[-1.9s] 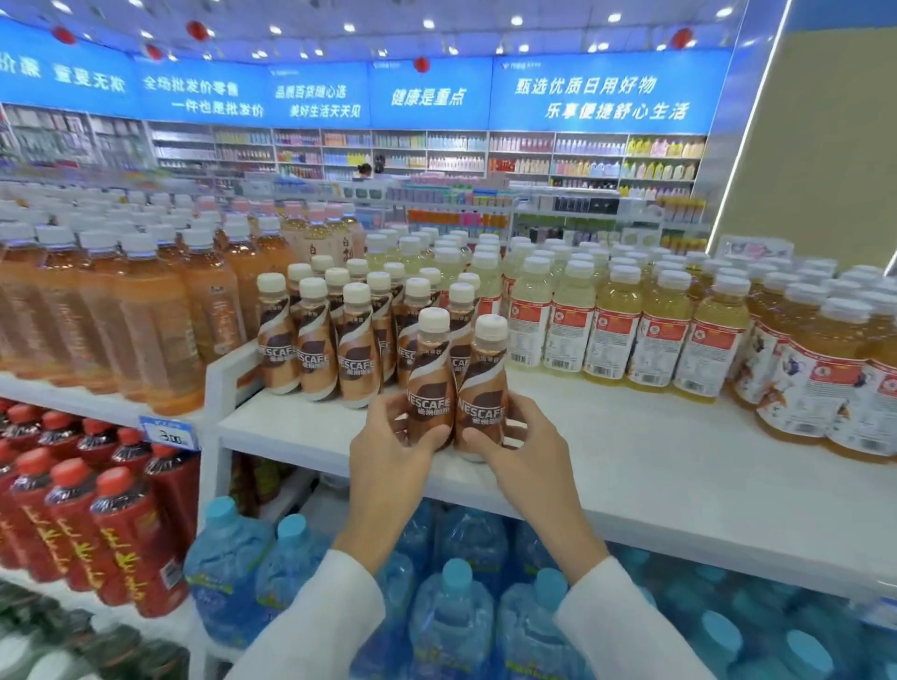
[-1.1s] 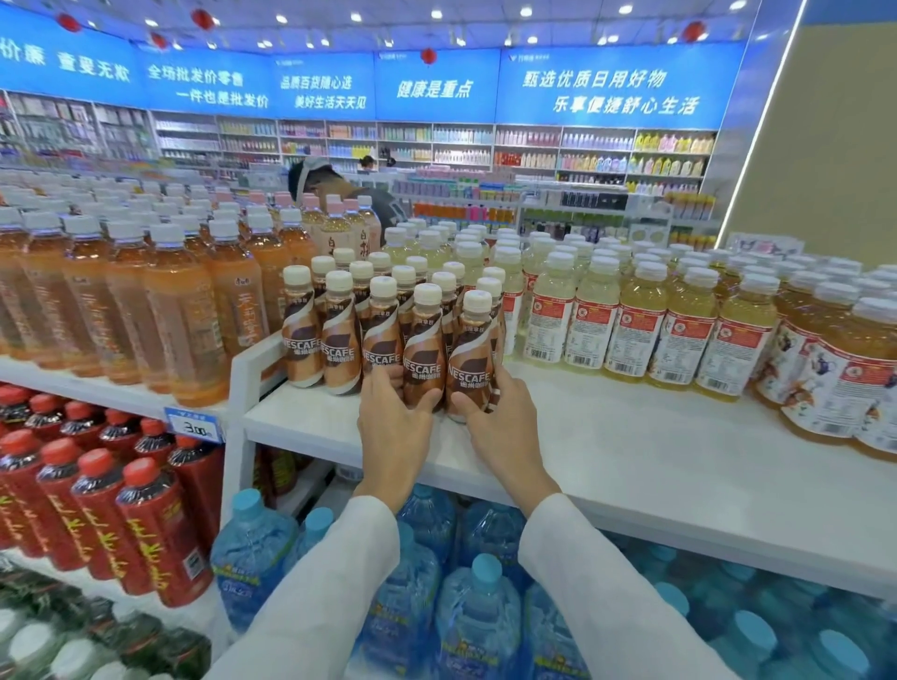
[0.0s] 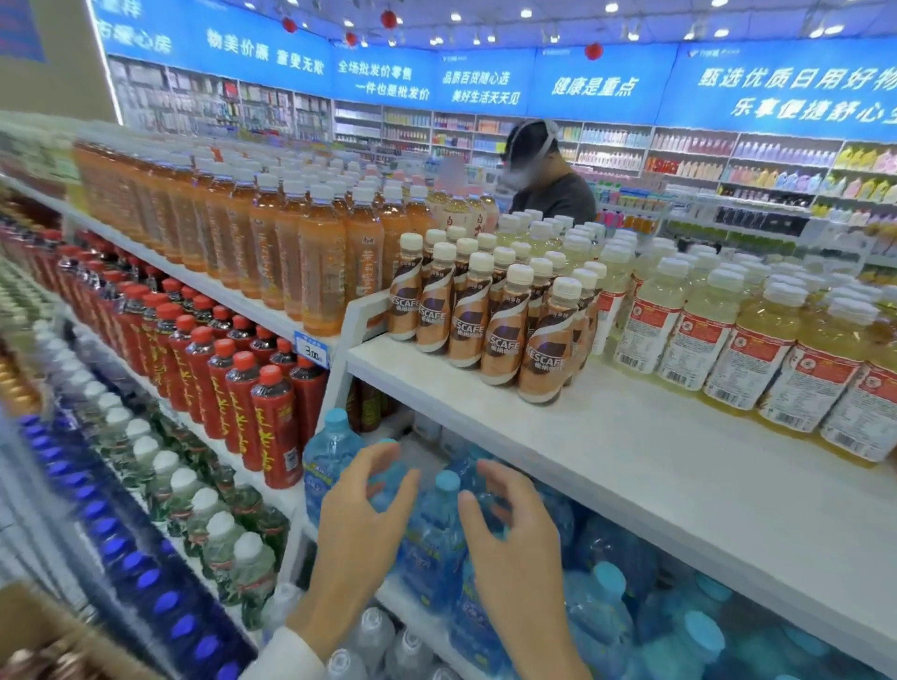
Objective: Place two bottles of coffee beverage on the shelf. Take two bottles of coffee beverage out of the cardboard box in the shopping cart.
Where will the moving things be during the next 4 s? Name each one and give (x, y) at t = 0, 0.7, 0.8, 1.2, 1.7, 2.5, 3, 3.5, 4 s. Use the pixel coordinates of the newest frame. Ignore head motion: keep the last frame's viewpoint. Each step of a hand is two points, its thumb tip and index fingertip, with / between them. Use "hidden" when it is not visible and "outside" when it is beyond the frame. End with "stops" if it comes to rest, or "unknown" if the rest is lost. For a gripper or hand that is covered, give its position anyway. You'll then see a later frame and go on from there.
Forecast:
left hand: (409, 480)/(398, 456) outside outside outside outside outside outside outside outside
right hand: (454, 498)/(464, 467) outside outside outside outside/(83, 679) outside outside outside outside

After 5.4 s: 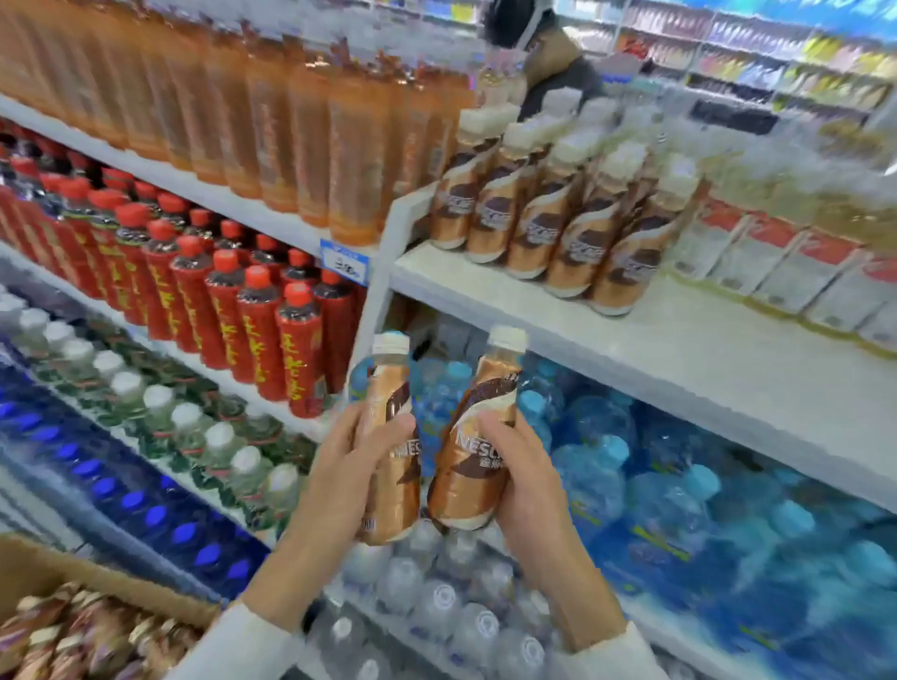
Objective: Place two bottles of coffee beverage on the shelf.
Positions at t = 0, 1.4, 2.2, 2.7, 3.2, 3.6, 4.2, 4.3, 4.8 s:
brown-label Nescafe bottle: (388, 442) (693, 294) (670, 288) (478, 220) (447, 203) stops
brown-label Nescafe bottle: (476, 432) (772, 319) (741, 310) (535, 233) (495, 217) stops
left hand: (425, 420)/(422, 401) (693, 349)/(677, 297) (679, 339)/(651, 292) (488, 265)/(463, 230) (451, 245)/(426, 217) (449, 245)/(422, 218) (448, 242)/(422, 217) (448, 247)/(423, 220) (344, 387)/(320, 364)
right hand: (486, 423)/(474, 403) (726, 363)/(770, 327) (698, 352)/(738, 320) (508, 272)/(538, 246) (469, 249)/(508, 230) (466, 248)/(505, 227) (463, 246)/(504, 224) (461, 250)/(506, 227) (416, 383)/(419, 356)

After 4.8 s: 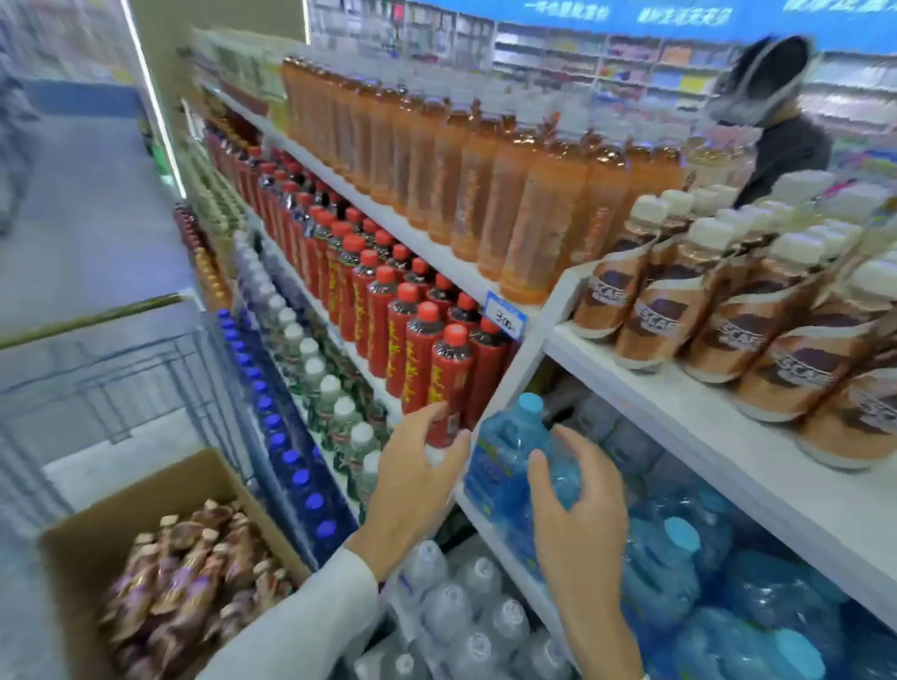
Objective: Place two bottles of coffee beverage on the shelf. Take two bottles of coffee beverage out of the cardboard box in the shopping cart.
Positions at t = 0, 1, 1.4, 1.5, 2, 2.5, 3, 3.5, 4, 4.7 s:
purple-label Nescafe bottle: hidden (195, 595) (195, 595) (197, 588) (179, 600) outside (138, 604) (324, 475) (695, 572) outside
purple-label Nescafe bottle: hidden (257, 608) (257, 608) (257, 608) (257, 608) (258, 601) (222, 550) (402, 479) outside outside
left hand: (458, 439)/(444, 409) (129, 659)/(126, 660) (185, 600)/(159, 605) (198, 600)/(162, 606) (191, 604)/(161, 615) (149, 666)/outside (167, 599)/(119, 615) (334, 510)/(306, 489) outside/(706, 623) outside
right hand: (528, 460)/(539, 433) (274, 615)/(283, 607) (251, 606)/(255, 601) (254, 613)/(259, 608) (243, 594)/(252, 592) (242, 633)/(280, 598) (198, 582)/(237, 556) (359, 509)/(397, 487) outside outside

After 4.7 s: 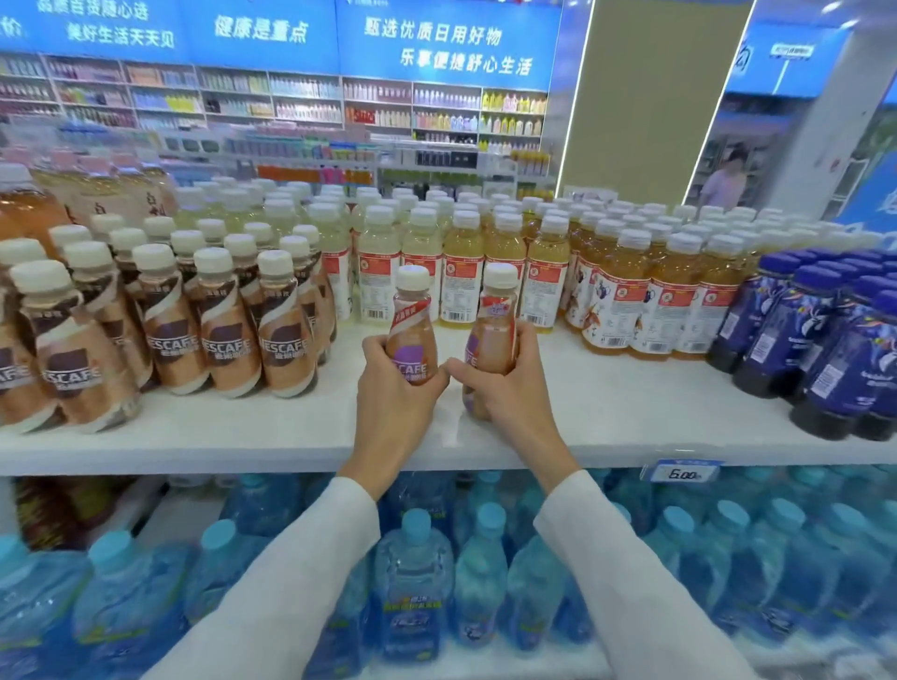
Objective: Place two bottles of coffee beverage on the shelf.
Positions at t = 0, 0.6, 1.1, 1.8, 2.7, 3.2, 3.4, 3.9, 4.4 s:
purple-label Nescafe bottle: (411, 331) (408, 343) (409, 344) (396, 325) (400, 283) stops
purple-label Nescafe bottle: (492, 339) (489, 345) (471, 347) (446, 329) (442, 290) (439, 289) stops
left hand: (454, 363)/(402, 344) (434, 402)/(392, 357) (432, 400)/(391, 357) (419, 369)/(386, 340) (419, 324)/(391, 301) (417, 321)/(385, 297) (411, 318)/(378, 297) (409, 341)/(369, 314) (351, 494)/(336, 461)
right hand: (446, 364)/(487, 328) (449, 388)/(505, 353) (444, 400)/(478, 355) (430, 376)/(444, 343) (431, 329)/(448, 301) (429, 326)/(450, 295) (424, 324)/(446, 294) (434, 341)/(463, 314) (473, 488)/(477, 456)

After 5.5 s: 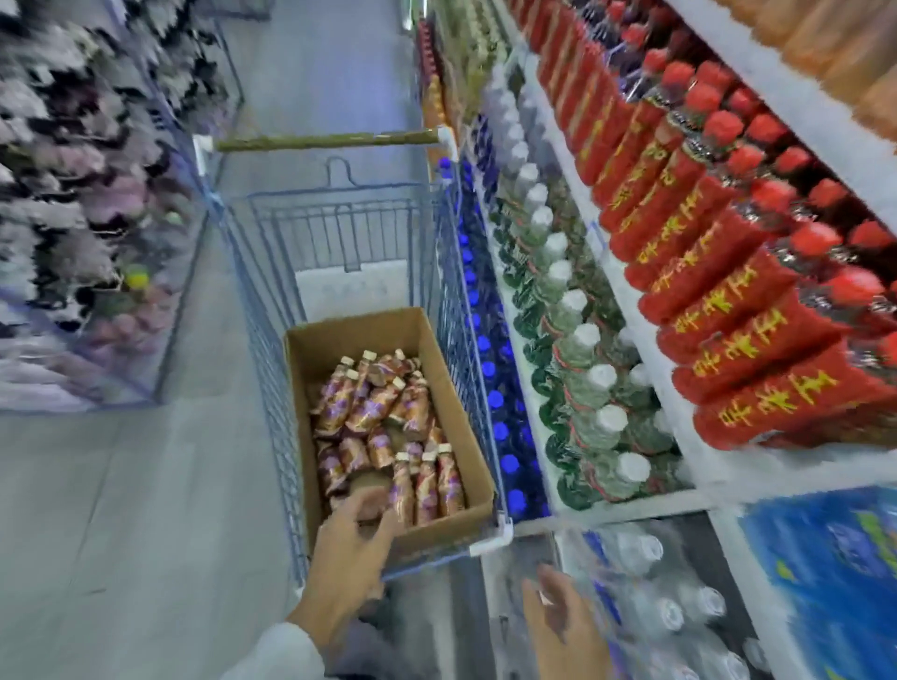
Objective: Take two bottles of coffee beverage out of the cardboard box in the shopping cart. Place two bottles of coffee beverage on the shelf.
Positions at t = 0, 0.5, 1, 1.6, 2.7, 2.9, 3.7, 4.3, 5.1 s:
purple-label Nescafe bottle: (402, 491) (398, 485) (389, 475) (304, 494) (552, 460) (770, 643) hidden hidden hidden
purple-label Nescafe bottle: (426, 491) (426, 491) (426, 491) (423, 478) (654, 505) outside hidden hidden hidden
left hand: (395, 505)/(392, 493) (405, 488)/(381, 497) (405, 483)/(378, 487) (324, 503)/(306, 503) (569, 511)/(554, 476) outside/(751, 635) unknown
right hand: (516, 594)/(525, 570) (467, 506)/(470, 496) (459, 493)/(460, 488) (399, 500)/(435, 494) (597, 511)/(649, 505) outside unknown

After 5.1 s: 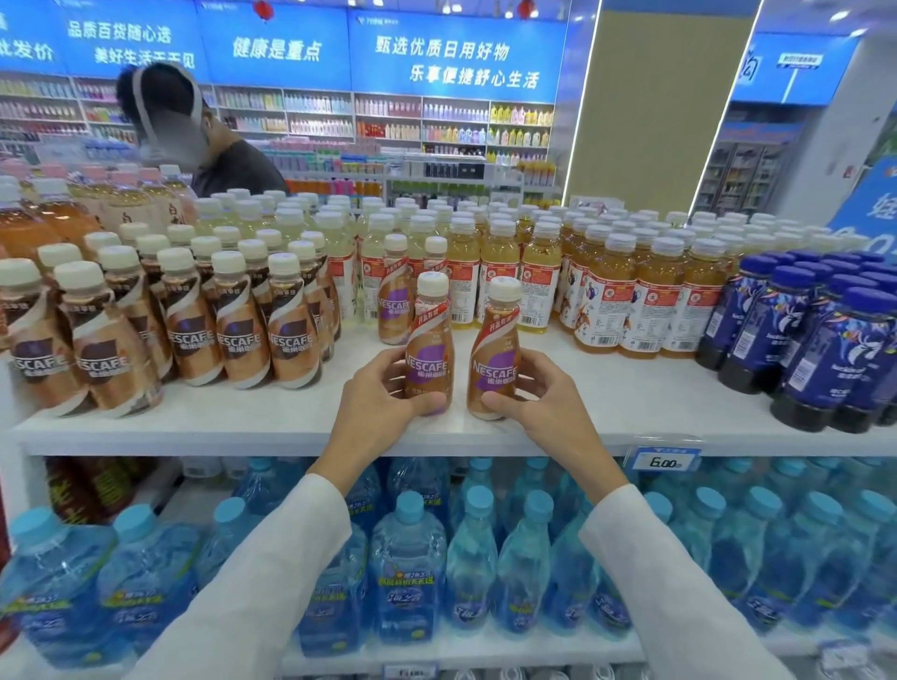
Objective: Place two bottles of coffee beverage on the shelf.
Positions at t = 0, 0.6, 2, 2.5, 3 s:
purple-label Nescafe bottle: (428, 344) (449, 340) (472, 292) stops
purple-label Nescafe bottle: (495, 349) (499, 343) (509, 296) stops
left hand: (448, 399)/(417, 350) (470, 388)/(436, 346) (479, 330)/(454, 317) (480, 329)/(452, 316) (468, 345)/(441, 333)
right hand: (482, 399)/(501, 353) (486, 390)/(505, 344) (499, 334)/(518, 306) (500, 332)/(519, 306) (517, 354)/(534, 329)

